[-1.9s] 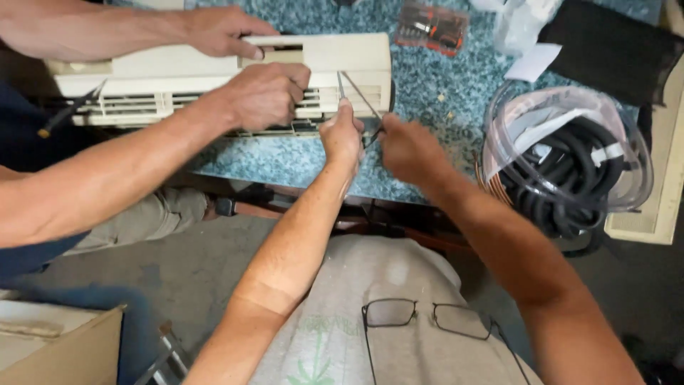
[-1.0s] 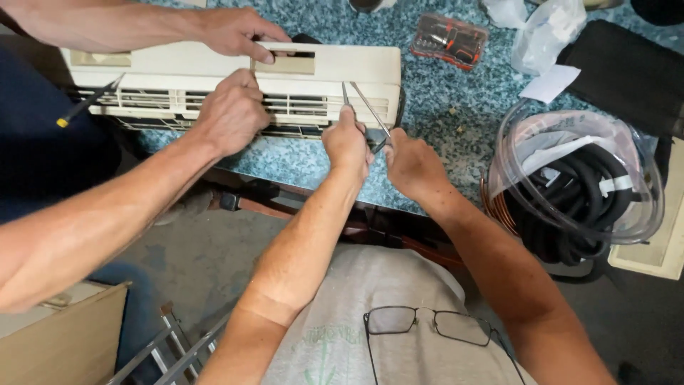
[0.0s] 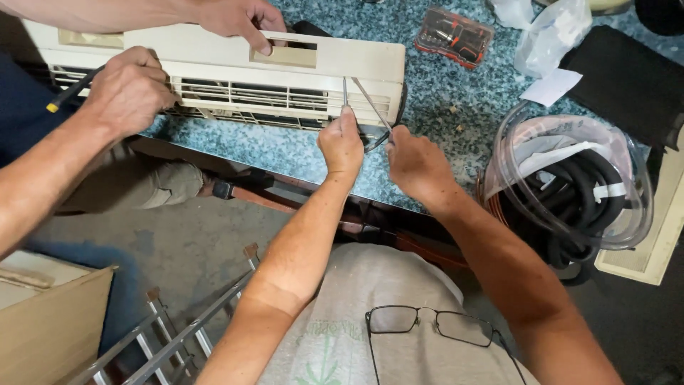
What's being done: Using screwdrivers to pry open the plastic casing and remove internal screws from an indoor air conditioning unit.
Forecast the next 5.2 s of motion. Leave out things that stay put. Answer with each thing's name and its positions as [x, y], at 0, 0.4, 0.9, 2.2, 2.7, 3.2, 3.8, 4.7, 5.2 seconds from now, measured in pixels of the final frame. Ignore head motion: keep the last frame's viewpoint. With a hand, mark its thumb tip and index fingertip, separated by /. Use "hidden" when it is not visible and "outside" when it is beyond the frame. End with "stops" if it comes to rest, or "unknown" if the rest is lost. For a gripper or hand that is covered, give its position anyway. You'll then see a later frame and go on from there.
long blue-handled screwdriver: [385, 122] [399, 107] [393, 107] [395, 102] [383, 108] [382, 109] [380, 106] [380, 110] [381, 113]
small silver screwdriver: [345, 103] [347, 99] [346, 98] [348, 95] [345, 94] [335, 90] [330, 87] [330, 95] [333, 96]
left hand: [348, 111]/[357, 129] [349, 110]/[358, 128] [351, 108]/[362, 130] [351, 104]/[363, 129] [348, 103]/[362, 127] [331, 97]/[347, 119] [328, 94]/[340, 120] [328, 106]/[337, 128] [330, 104]/[339, 127]
right hand: [393, 144]/[395, 145] [411, 127]/[410, 115] [404, 115]/[405, 136] [402, 112]/[404, 142] [391, 129]/[397, 128] [386, 135]/[393, 134] [386, 136]/[395, 129] [385, 133]/[391, 140] [386, 135]/[391, 143]

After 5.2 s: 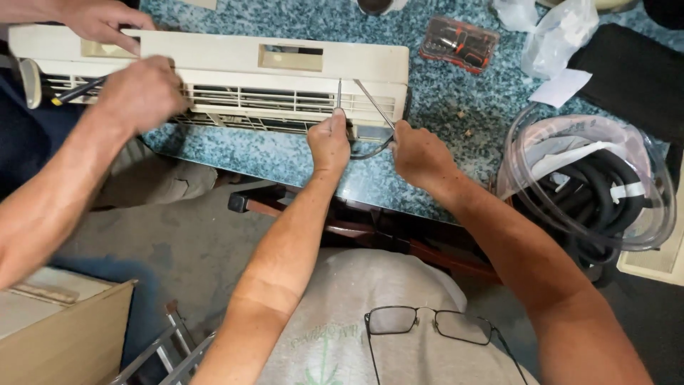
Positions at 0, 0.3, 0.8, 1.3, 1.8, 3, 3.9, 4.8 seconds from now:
long blue-handled screwdriver: [387, 121] [385, 117] [387, 118] [387, 117] [387, 118] [388, 116] [400, 105] [389, 99]
left hand: [337, 114]/[345, 136] [339, 106]/[351, 131] [343, 107]/[358, 132] [337, 106]/[351, 129] [341, 106]/[355, 130] [345, 112]/[354, 130] [349, 111]/[358, 131] [339, 109]/[351, 135]
right hand: [393, 143]/[398, 150] [391, 137]/[400, 140] [395, 138]/[402, 138] [394, 141]/[399, 135] [394, 140]/[398, 136] [393, 138]/[401, 137] [410, 122]/[418, 122] [403, 119]/[408, 129]

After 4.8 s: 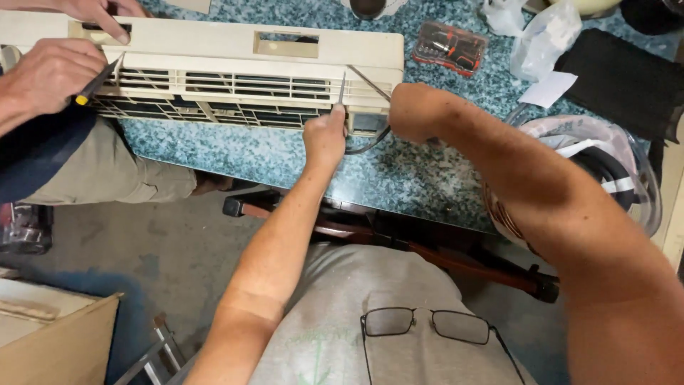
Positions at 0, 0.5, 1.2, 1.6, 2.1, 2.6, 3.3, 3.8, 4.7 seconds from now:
long blue-handled screwdriver: [387, 97] [388, 84] [393, 96] [397, 102] [396, 94] [396, 92] [385, 100] [375, 111] [365, 113]
small silver screwdriver: [341, 101] [279, 57] [321, 27] [316, 34] [305, 36] [304, 35] [310, 39] stops
cream indoor air conditioning unit: [203, 74] [203, 74] [206, 69] [202, 69] [208, 65] [214, 65] [202, 64] stops
left hand: [338, 108]/[350, 134] [282, 64]/[283, 84] [322, 32]/[313, 35] [321, 35]/[306, 39] [315, 39]/[306, 39] [316, 38]/[309, 37] [315, 43]/[309, 41] [315, 44]/[310, 37] [317, 45]/[310, 34]
right hand: [402, 117]/[406, 127] [394, 105]/[394, 109] [399, 114]/[412, 117] [398, 121]/[414, 124] [401, 114]/[413, 117] [429, 111]/[414, 95] [415, 120]/[404, 112] [384, 132]/[390, 134] [373, 138]/[379, 142]

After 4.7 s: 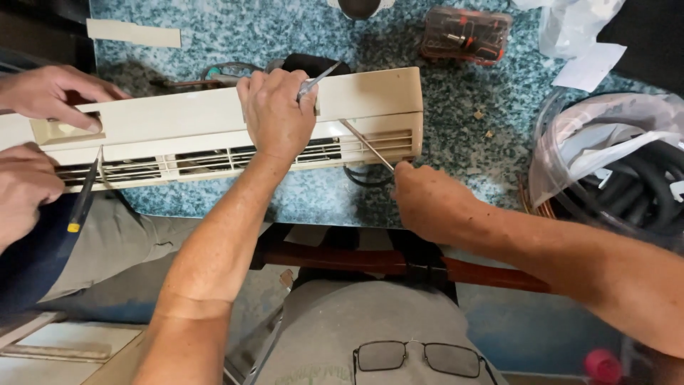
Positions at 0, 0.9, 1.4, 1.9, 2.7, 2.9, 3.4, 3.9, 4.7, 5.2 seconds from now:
long blue-handled screwdriver: [388, 165] [384, 163] [380, 172] [377, 172] [378, 167] [379, 166] [380, 156] [386, 145] [383, 138] [412, 150]
small silver screwdriver: [308, 84] [307, 82] [307, 82] [305, 82] [308, 81] [309, 81] [298, 140] [323, 143] [334, 132] [335, 125]
cream indoor air conditioning unit: [192, 135] [189, 132] [190, 131] [192, 128] [194, 127] [195, 125] [193, 119] stops
left hand: [316, 86]/[306, 77] [315, 85]/[305, 77] [315, 83]/[305, 78] [314, 85]/[306, 86] [314, 85]/[307, 86] [315, 85]/[306, 89] [311, 149]/[301, 144] [320, 156]/[333, 167] [339, 137]/[343, 146] [336, 135]/[342, 144]
right hand: [402, 194]/[409, 196] [411, 196]/[406, 193] [384, 200]/[393, 194] [396, 202]/[391, 196] [406, 208]/[401, 219] [406, 201]/[402, 206] [416, 190]/[418, 203] [422, 179]/[414, 188] [401, 172]/[415, 185] [432, 185]/[438, 192]

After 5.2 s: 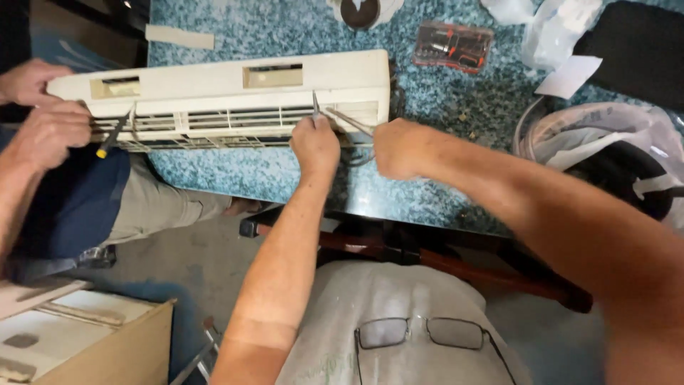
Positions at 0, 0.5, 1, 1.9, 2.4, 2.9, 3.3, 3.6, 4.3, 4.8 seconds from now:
long blue-handled screwdriver: [370, 133] [346, 41] [349, 41] [352, 48] [356, 51] [354, 43] [355, 44] [355, 44] [354, 41] [360, 46]
small silver screwdriver: [316, 114] [316, 119] [319, 115] [296, 108] [289, 104] [293, 98] [321, 118] [326, 117] [275, 121] [256, 98]
cream indoor air conditioning unit: [212, 105] [216, 116] stops
left hand: [316, 122]/[323, 132] [315, 121]/[325, 135] [323, 116]/[329, 123] [303, 111]/[295, 111] [289, 115]/[296, 123] [293, 113]/[299, 117] [322, 119]/[335, 131] [327, 117]/[341, 126] [272, 124]/[274, 134] [257, 108]/[272, 108]
right hand: [383, 162]/[394, 172] [354, 59]/[364, 57] [353, 65]/[367, 63] stops

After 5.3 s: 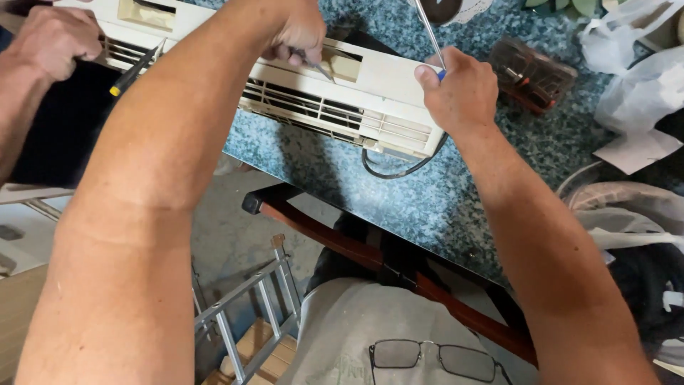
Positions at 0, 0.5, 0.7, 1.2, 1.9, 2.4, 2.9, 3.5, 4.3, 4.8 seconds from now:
long blue-handled screwdriver: [436, 47] [439, 46] [443, 49] [447, 46] [447, 56] [449, 54] [439, 66] [443, 62] [465, 71] [475, 70]
small silver screwdriver: [308, 60] [323, 46] [323, 28] [314, 32] [346, 39] [345, 43] [353, 60] [359, 65] [326, 77] [340, 74]
cream indoor air conditioning unit: [252, 72] [250, 65] [252, 65] [247, 62] [254, 63] [256, 59] [252, 72] [254, 71] [258, 49] [277, 38]
left hand: [313, 61]/[301, 66] [324, 43]/[325, 31] [343, 7]/[327, 25] outside/[319, 23] outside/[347, 36] outside/[341, 48] outside/[353, 25] outside/[371, 22] [292, 62]/[312, 98] [307, 70]/[321, 102]
right hand: [421, 69]/[431, 68] [423, 68]/[433, 70] [423, 69]/[435, 72] [424, 71]/[435, 72] [422, 73]/[436, 75] [419, 73]/[434, 73] [416, 82]/[431, 81] [417, 84]/[434, 83] [422, 93]/[432, 84] [420, 92]/[436, 84]

